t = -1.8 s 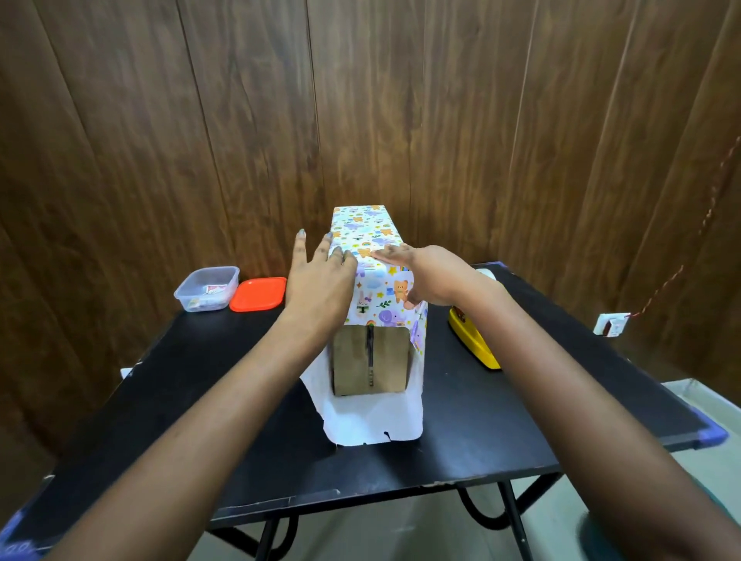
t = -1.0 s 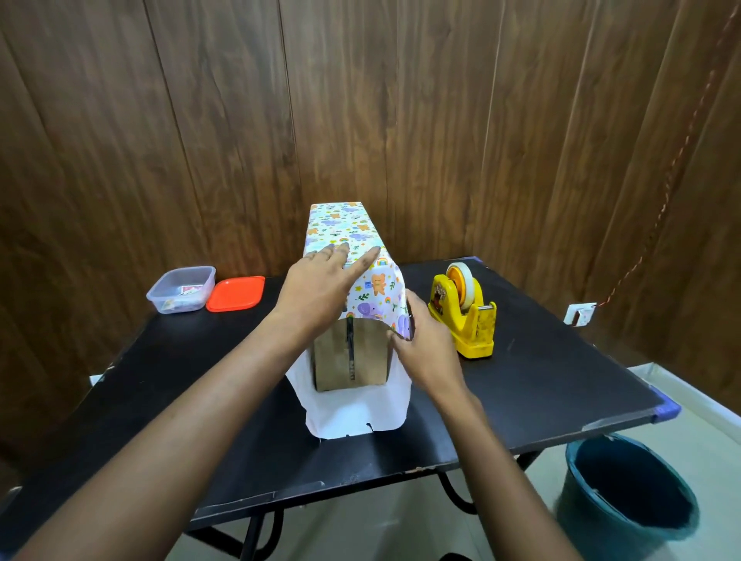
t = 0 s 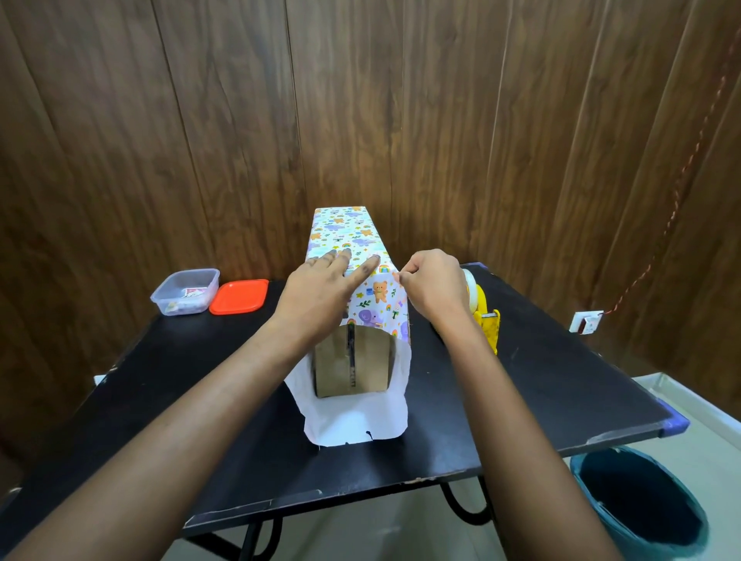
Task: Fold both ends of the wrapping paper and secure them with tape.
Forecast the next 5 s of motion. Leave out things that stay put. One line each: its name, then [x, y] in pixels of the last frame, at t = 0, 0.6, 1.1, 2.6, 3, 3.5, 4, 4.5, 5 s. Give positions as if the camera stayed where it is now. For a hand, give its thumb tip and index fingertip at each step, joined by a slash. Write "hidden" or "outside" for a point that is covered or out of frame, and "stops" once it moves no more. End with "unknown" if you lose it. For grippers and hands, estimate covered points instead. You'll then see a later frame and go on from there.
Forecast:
left hand: [354, 296]/[378, 243] [348, 300]/[361, 237] [348, 303]/[360, 244] [333, 326]/[347, 265] [335, 318]/[353, 258] [327, 297]/[361, 243] [326, 299]/[356, 249] [326, 300]/[356, 249] [374, 283]/[372, 245]
right hand: [405, 271]/[405, 281] [393, 276]/[402, 284] [488, 294]/[502, 303] [477, 334]/[475, 336] [405, 292]/[400, 294] [330, 336]/[325, 342] [325, 331]/[312, 337] [328, 329]/[331, 369] [415, 274]/[410, 293]

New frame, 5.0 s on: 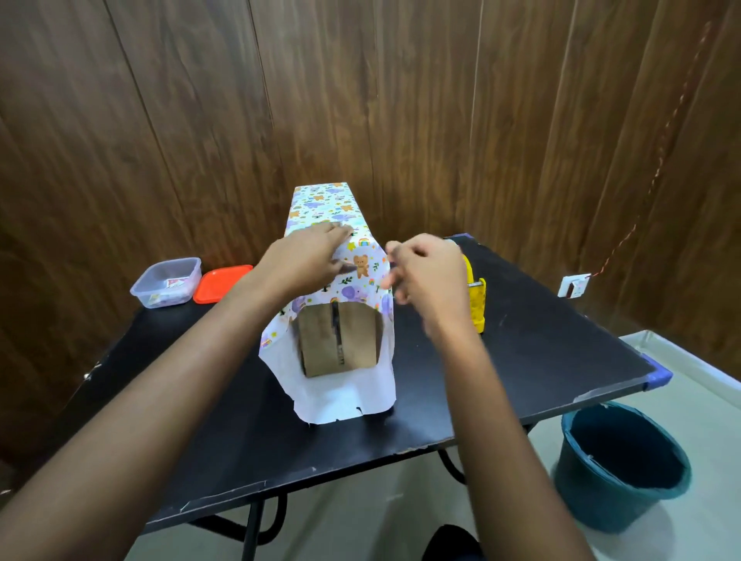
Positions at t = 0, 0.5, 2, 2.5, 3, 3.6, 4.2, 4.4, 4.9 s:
left hand: [354, 259]/[350, 220] [375, 275]/[375, 217] [376, 275]/[375, 217] [376, 275]/[374, 217] [377, 278]/[377, 220] [378, 278]/[376, 221] [364, 266]/[378, 215] [354, 238]/[331, 210] [270, 279]/[283, 267]
right hand: [393, 246]/[389, 265] [464, 264]/[480, 268] [477, 285]/[466, 299] [451, 281]/[441, 279] [353, 321]/[342, 322] [364, 309]/[353, 320] [328, 322]/[324, 326] [408, 252]/[393, 257] [310, 220]/[305, 245]

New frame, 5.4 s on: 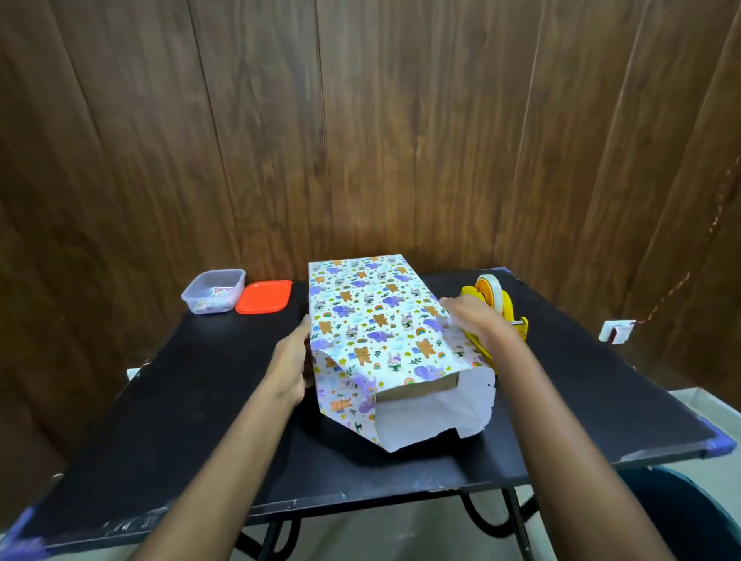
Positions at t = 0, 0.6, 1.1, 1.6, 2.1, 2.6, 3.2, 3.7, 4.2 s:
cardboard box in patterned wrapping paper: [380, 333] [383, 290] [377, 326] [374, 334] [374, 334] [374, 334] [380, 299] [374, 293] [379, 292]
left hand: [317, 317]/[335, 332] [348, 358]/[360, 355] [313, 314]/[324, 314] [328, 346]/[333, 356] [318, 344]/[314, 363] [351, 323]/[334, 301] [326, 341]/[340, 342] [330, 283]/[344, 288] [370, 270]/[373, 251]
right hand: [440, 301]/[439, 317] [392, 223]/[387, 239] [437, 310]/[435, 325] [361, 337]/[359, 320] [416, 334]/[429, 313] [389, 323]/[396, 305] [422, 240]/[409, 255] [394, 259]/[393, 266] [370, 265]/[367, 253]

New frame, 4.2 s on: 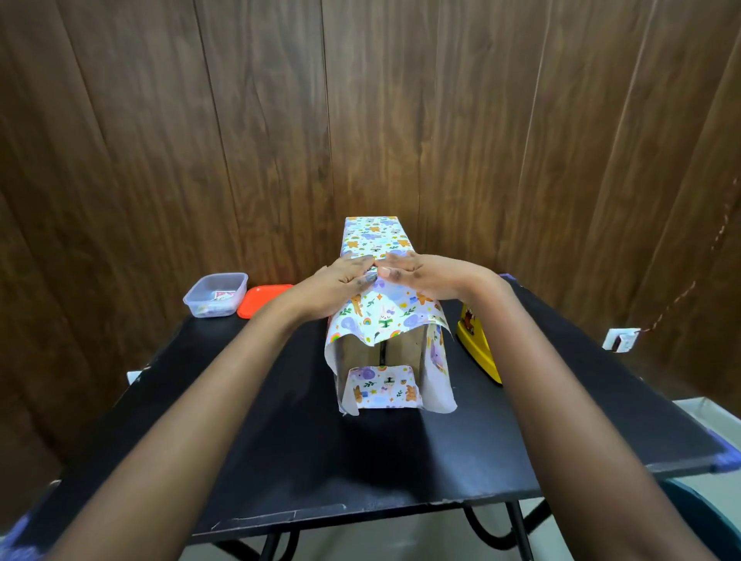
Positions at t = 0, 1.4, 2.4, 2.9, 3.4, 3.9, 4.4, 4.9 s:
left hand: [374, 276]/[377, 257] [399, 299]/[406, 259] [383, 295]/[394, 253] [377, 302]/[389, 258] [379, 304]/[390, 258] [376, 314]/[387, 259] stops
right hand: [374, 272]/[371, 259] [465, 344]/[450, 295] [384, 353]/[398, 301] [408, 350]/[404, 303] [391, 360]/[397, 327] [518, 294]/[503, 297] [503, 326]/[513, 321] [520, 314]/[517, 319]

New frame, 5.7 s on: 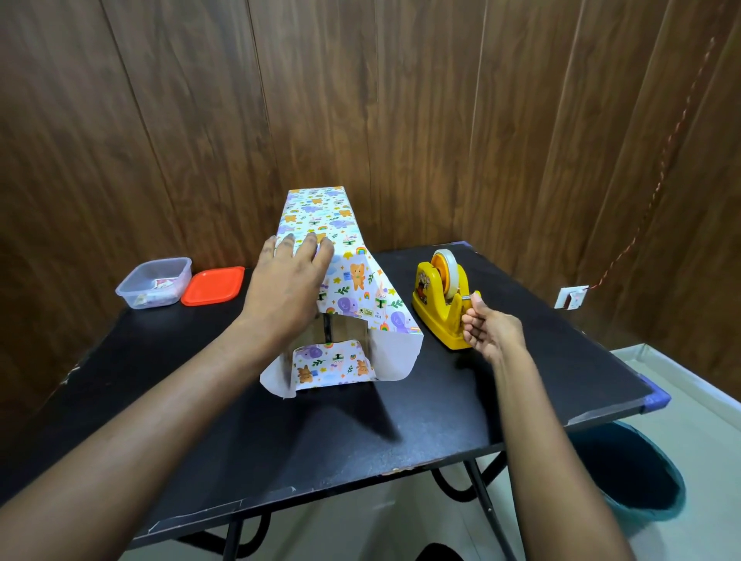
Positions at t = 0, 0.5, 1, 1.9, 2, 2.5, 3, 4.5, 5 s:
left hand: [316, 301]/[322, 239] [315, 292]/[324, 234] [316, 292]/[326, 233] [320, 285]/[327, 231] [320, 285]/[327, 229] [321, 287]/[328, 230] [319, 287]/[327, 231] stops
right hand: [470, 293]/[467, 312] [435, 291]/[427, 303] [332, 321]/[324, 331] [337, 332]/[326, 344] [341, 329]/[331, 342] [352, 306]/[341, 319] [355, 300]/[335, 341] [434, 254]/[425, 273] [454, 289]/[469, 282]

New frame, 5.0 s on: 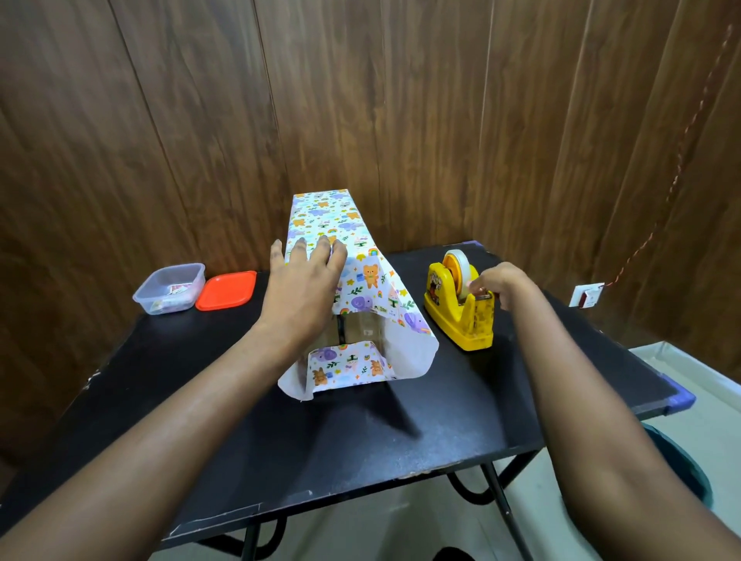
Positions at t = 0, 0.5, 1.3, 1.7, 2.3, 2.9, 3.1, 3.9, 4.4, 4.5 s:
left hand: [327, 296]/[336, 236] [326, 291]/[336, 236] [327, 293]/[333, 244] [329, 293]/[336, 242] [334, 307]/[335, 240] [336, 303]/[336, 240] [329, 303]/[331, 247] [360, 210]/[364, 212] [361, 211]/[360, 218] [363, 215]/[371, 222]
right hand: [466, 291]/[482, 283] [477, 279]/[475, 287] [480, 297]/[477, 310] [484, 303]/[481, 319] [432, 322]/[415, 307] [434, 275]/[370, 280] [418, 257]/[351, 266] [402, 182]/[347, 222] [414, 182]/[361, 223] [432, 181]/[373, 221]

